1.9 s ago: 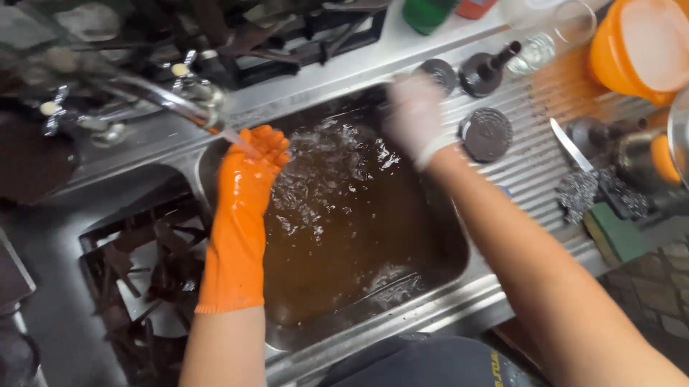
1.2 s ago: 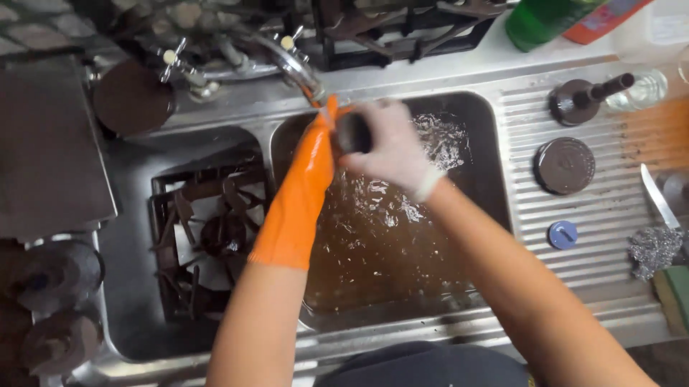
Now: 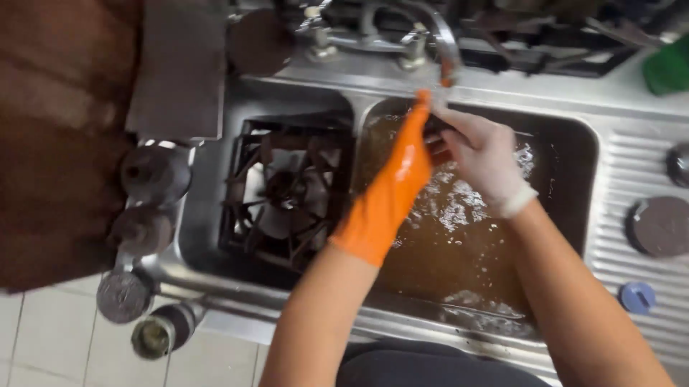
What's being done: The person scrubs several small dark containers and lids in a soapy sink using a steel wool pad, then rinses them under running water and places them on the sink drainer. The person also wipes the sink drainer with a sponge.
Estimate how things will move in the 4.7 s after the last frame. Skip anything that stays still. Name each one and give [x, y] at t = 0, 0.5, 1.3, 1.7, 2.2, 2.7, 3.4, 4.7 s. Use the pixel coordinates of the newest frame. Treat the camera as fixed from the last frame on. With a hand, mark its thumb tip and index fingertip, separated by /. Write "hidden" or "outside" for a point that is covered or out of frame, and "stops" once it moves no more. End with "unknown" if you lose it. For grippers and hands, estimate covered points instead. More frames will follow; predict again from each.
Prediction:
small dark burner cap: [436, 140] [313, 165] hidden hidden hidden hidden [236, 157] [236, 157]
large dark burner cap: [659, 226] [659, 226] [659, 226] [658, 221] [451, 156] [423, 137] [423, 120] [469, 111]
left hand: [428, 102]/[446, 112] [311, 156]/[306, 146] [273, 151]/[277, 144] [220, 178]/[232, 177] [279, 141]/[281, 142] [182, 126]/[191, 129] [275, 140]/[277, 137] [437, 65]/[467, 76]
right hand: [434, 139]/[428, 117] [509, 200]/[498, 181] [677, 244]/outside [617, 226]/outside [438, 182]/[480, 119] [400, 168]/[435, 107] [396, 149]/[440, 92] [475, 142]/[458, 137]

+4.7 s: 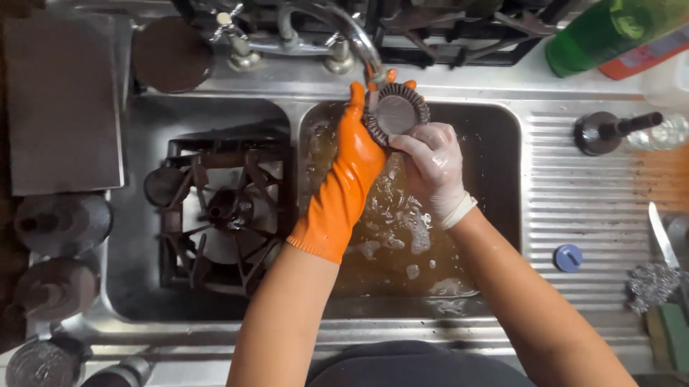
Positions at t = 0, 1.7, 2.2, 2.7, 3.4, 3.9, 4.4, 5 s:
large dark burner cap: [395, 114] [169, 242] [165, 248] [161, 255] stops
dark burner base with tube: [605, 131] [605, 131] [605, 131] [597, 123] [358, 138] [376, 128] [357, 131] [351, 132]
left hand: [359, 71]/[388, 80] [157, 282]/[166, 262] unknown
right hand: [406, 143]/[389, 140] [432, 169]/[422, 158] [540, 167]/[549, 150] [609, 113]/[636, 110] [351, 133]/[360, 118] [410, 133]/[397, 126] [369, 124]/[357, 123] [350, 114]/[364, 92]

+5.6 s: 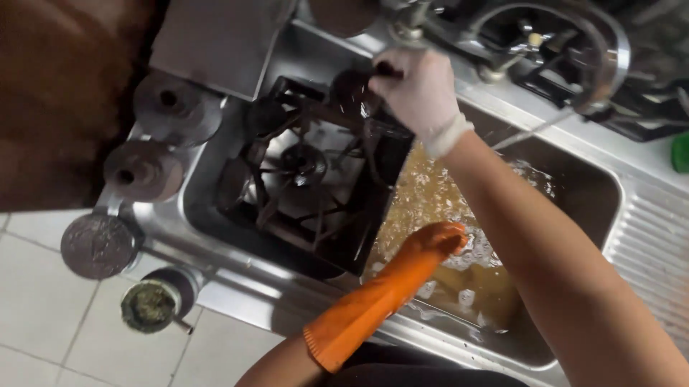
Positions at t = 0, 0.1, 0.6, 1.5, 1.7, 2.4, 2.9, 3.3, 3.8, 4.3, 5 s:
dark burner base with tube: [357, 90] [343, 79] [359, 105] hidden hidden [353, 96] stops
dark burner base with tube: outside outside outside outside outside outside [479, 153] [467, 140] [469, 147] [505, 148] [316, 67]
left hand: [464, 236]/[465, 228] [463, 239]/[467, 234] [449, 259]/[458, 261] [484, 221]/[481, 213] [477, 138]/[476, 135] [493, 127]/[494, 130] [483, 125]/[491, 125] [495, 122]/[500, 112] [448, 112]/[478, 118] [484, 114]/[498, 117] [352, 218]/[356, 206]
right hand: [376, 83]/[374, 65] [361, 71]/[369, 55] [366, 89]/[374, 91] outside outside outside [540, 177]/[544, 159] [469, 142]/[462, 127] [497, 124]/[509, 98] [553, 158]/[559, 131] [331, 58]/[330, 54]

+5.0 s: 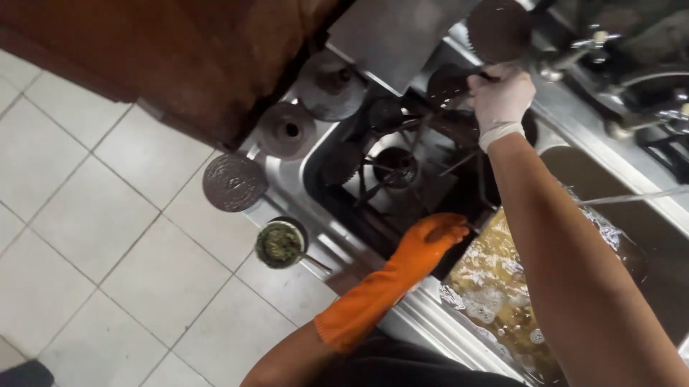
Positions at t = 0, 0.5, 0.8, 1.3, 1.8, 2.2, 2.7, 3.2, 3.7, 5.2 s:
dark burner base with tube: [454, 85] [456, 88] [439, 100] stops
cross-shaped tap handle: [680, 110] [680, 110] [671, 103] [654, 91] hidden hidden hidden hidden hidden hidden
left hand: [460, 229]/[464, 219] [459, 225]/[464, 228] [486, 232]/[490, 225] [646, 106]/[633, 91] unknown
right hand: [475, 80]/[476, 77] [456, 85]/[466, 84] [584, 146]/[583, 132] [626, 332]/[633, 313] [581, 327]/[594, 309] [549, 204]/[549, 203] [432, 255]/[429, 252] [591, 375]/[592, 365] outside outside

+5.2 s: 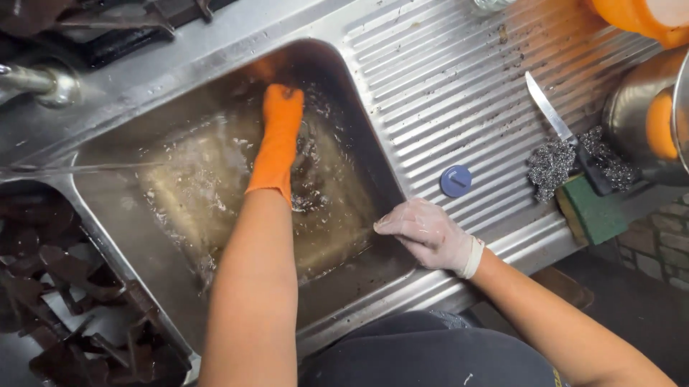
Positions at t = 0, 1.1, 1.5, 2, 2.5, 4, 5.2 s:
left hand: [301, 96]/[292, 93] [382, 215]/[381, 211] [296, 271]/[287, 268] [214, 178]/[210, 183] [326, 197]/[324, 190] [102, 120]/[139, 122] unknown

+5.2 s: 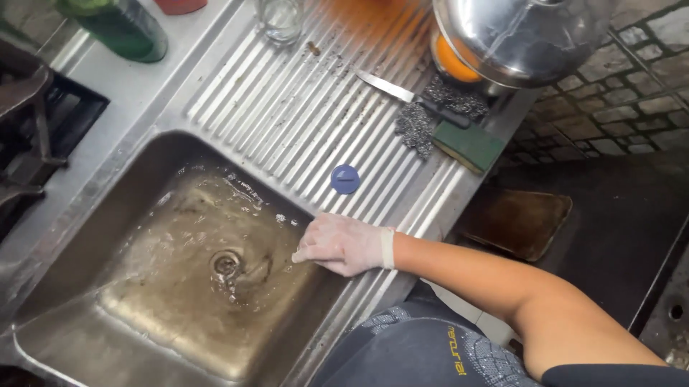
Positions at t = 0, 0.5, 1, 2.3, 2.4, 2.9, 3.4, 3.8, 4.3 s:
blue sink plug: [344, 180] [343, 178] [343, 174] hidden hidden [260, 298] [291, 296] [274, 309] [269, 298]
black-handled knife: [413, 99] [413, 99] [413, 99] [632, 5] outside hidden hidden hidden hidden
steel wool pad: [416, 128] [416, 128] [416, 128] [416, 128] [416, 128] [416, 128] [414, 121] [355, 69] outside
right hand: [309, 260]/[297, 260] [338, 201]/[326, 160] [343, 182]/[334, 154] outside [667, 21]/[656, 19] [560, 97]/[554, 94] [426, 137]/[427, 131] [359, 85]/[367, 85] [408, 135]/[403, 105]

